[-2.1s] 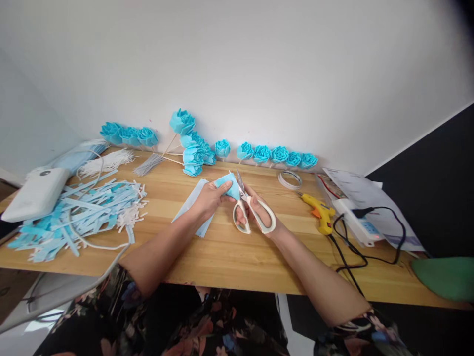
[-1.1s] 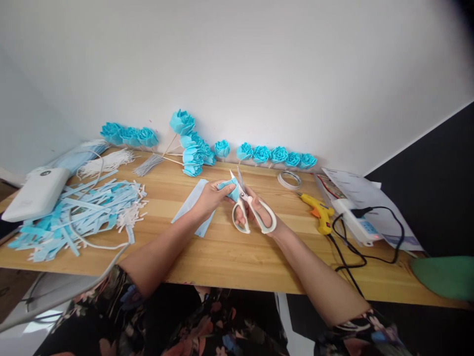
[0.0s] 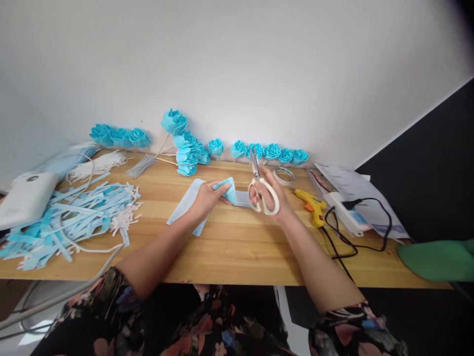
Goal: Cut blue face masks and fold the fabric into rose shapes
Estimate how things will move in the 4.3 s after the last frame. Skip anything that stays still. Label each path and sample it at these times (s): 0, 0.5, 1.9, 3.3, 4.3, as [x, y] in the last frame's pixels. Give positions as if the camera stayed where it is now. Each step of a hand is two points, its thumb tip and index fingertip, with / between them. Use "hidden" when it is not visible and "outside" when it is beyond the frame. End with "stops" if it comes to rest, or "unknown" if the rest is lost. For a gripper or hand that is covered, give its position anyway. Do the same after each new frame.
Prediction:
white-handled scissors: [260, 185] [265, 188] hidden [271, 190] [271, 190]
blue and white mask fabric: [226, 190] [225, 186] [241, 194] [262, 180] [244, 199]
left hand: [235, 184]/[231, 191] [230, 183]/[228, 184] [238, 191]/[235, 192] [246, 214]/[250, 203] [248, 227]/[245, 221]
right hand: [254, 182]/[252, 168] [267, 187]/[266, 183] [250, 181]/[247, 181] [269, 175]/[268, 177] [250, 192]/[248, 194]

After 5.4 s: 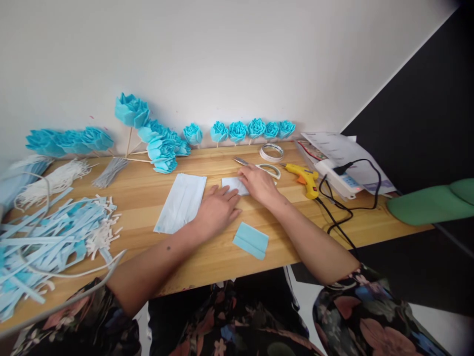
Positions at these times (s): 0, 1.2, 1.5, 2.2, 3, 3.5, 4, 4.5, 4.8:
blue and white mask fabric: [235, 186] hidden hidden hidden [234, 186] [234, 186] [233, 187] [229, 184] [225, 183]
small blue mask fabric rectangle: [251, 240] [249, 205] [230, 191] [251, 181] hidden hidden hidden hidden hidden
left hand: [239, 209]/[240, 200] [250, 223]/[256, 191] [232, 187]/[234, 189] [241, 213]/[244, 192] [243, 217]/[238, 207] [239, 206]/[243, 193] [244, 216]/[240, 203] [230, 190]/[228, 171] [223, 183]/[223, 185]
right hand: [243, 176]/[239, 176] [250, 195]/[253, 190] [246, 186]/[244, 178] [257, 173]/[258, 175] [238, 179]/[237, 182] [238, 179]/[236, 182] [235, 182]/[231, 175] [232, 179]/[234, 181] [231, 182]/[231, 180]

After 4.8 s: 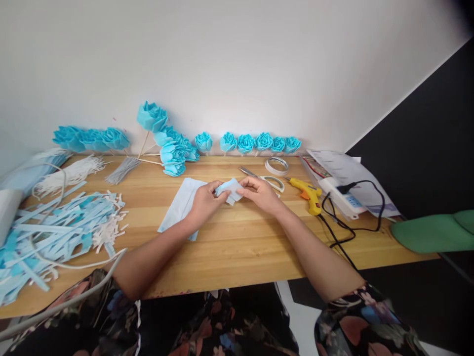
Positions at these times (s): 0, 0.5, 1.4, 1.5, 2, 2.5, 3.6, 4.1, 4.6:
blue and white mask fabric: [230, 191] [233, 190] [237, 204] [238, 203] [239, 201] [238, 203] [234, 201] [231, 188] [228, 187]
left hand: [229, 191]/[228, 192] [229, 195]/[227, 193] [228, 191]/[234, 190] [232, 199]/[239, 202] [233, 206]/[242, 203] [236, 210]/[245, 209] [232, 196]/[232, 182] [226, 192]/[223, 192] [226, 192]/[223, 192]
right hand: [236, 191]/[236, 188] [233, 197]/[233, 191] [234, 198]/[234, 200] [234, 197]/[232, 199] [243, 189]/[238, 184] [242, 199]/[239, 200] [234, 197]/[234, 196] [235, 193]/[232, 184] [233, 193]/[229, 183]

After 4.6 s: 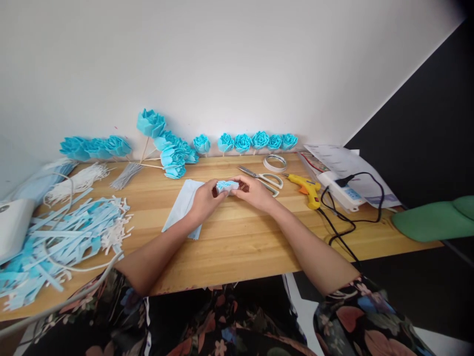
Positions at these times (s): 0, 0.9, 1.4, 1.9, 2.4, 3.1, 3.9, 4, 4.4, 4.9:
left hand: [226, 192]/[222, 191] [226, 192]/[221, 194] [233, 192]/[229, 192] [232, 190]/[228, 190] [232, 190]/[228, 190] [221, 188]/[221, 188] [221, 188]/[222, 188] [221, 189]/[222, 189] [225, 190]/[226, 191] [233, 191]/[226, 173]
right hand: [232, 192]/[228, 182] [233, 193]/[234, 191] [234, 185]/[234, 184] [234, 186]/[234, 184] [233, 186]/[236, 188] [242, 184]/[236, 186] [240, 183]/[234, 182] [241, 183]/[235, 183] [235, 188]/[232, 190] [235, 187]/[232, 186]

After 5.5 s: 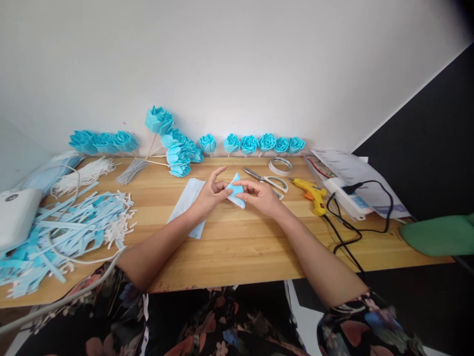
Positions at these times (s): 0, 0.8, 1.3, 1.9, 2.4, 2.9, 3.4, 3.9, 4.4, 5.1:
blue and white mask fabric: [236, 191] [234, 188] [234, 188] [235, 186] [236, 191] [233, 191] [233, 194] [236, 189] [234, 188] [230, 182]
left hand: [236, 190]/[226, 168] [233, 189]/[226, 169] [232, 188]/[227, 171] [225, 182]/[222, 172] [232, 186]/[231, 181] [232, 191]/[231, 192] [235, 192]/[230, 196] [234, 191]/[234, 188] [231, 184]/[230, 180] [232, 187]/[227, 171]
right hand: [237, 196]/[231, 186] [236, 193]/[231, 183] [237, 191]/[234, 185] [242, 188]/[241, 186] [239, 191]/[239, 190] [237, 194]/[234, 192] [238, 195]/[240, 197] [239, 191]/[236, 190] [244, 187]/[235, 184] [237, 192]/[233, 175]

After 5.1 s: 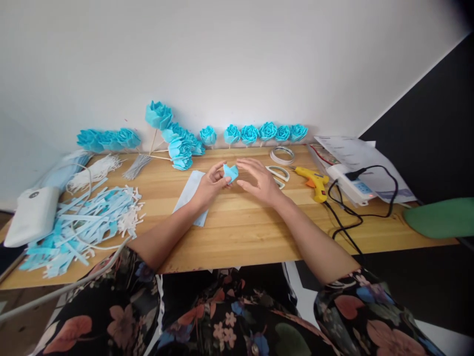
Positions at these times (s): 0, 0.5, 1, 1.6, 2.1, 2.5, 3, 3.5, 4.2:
blue and white mask fabric: [230, 173] [239, 173] [236, 179] [236, 176] [236, 188] [235, 181] [241, 179] [240, 182] [239, 183]
left hand: [233, 177]/[228, 162] [221, 165]/[236, 176] [231, 174]/[237, 184] [234, 177]/[233, 183] [231, 174]/[231, 169] [229, 178]/[227, 164] [237, 185]/[235, 172] [236, 187]/[234, 183] [234, 183]/[232, 184]
right hand: [238, 182]/[234, 166] [243, 173]/[244, 176] [239, 175]/[239, 179] [241, 174]/[238, 173] [238, 184]/[236, 181] [237, 184]/[235, 172] [244, 175]/[244, 174] [240, 183]/[236, 177] [239, 182]/[239, 180]

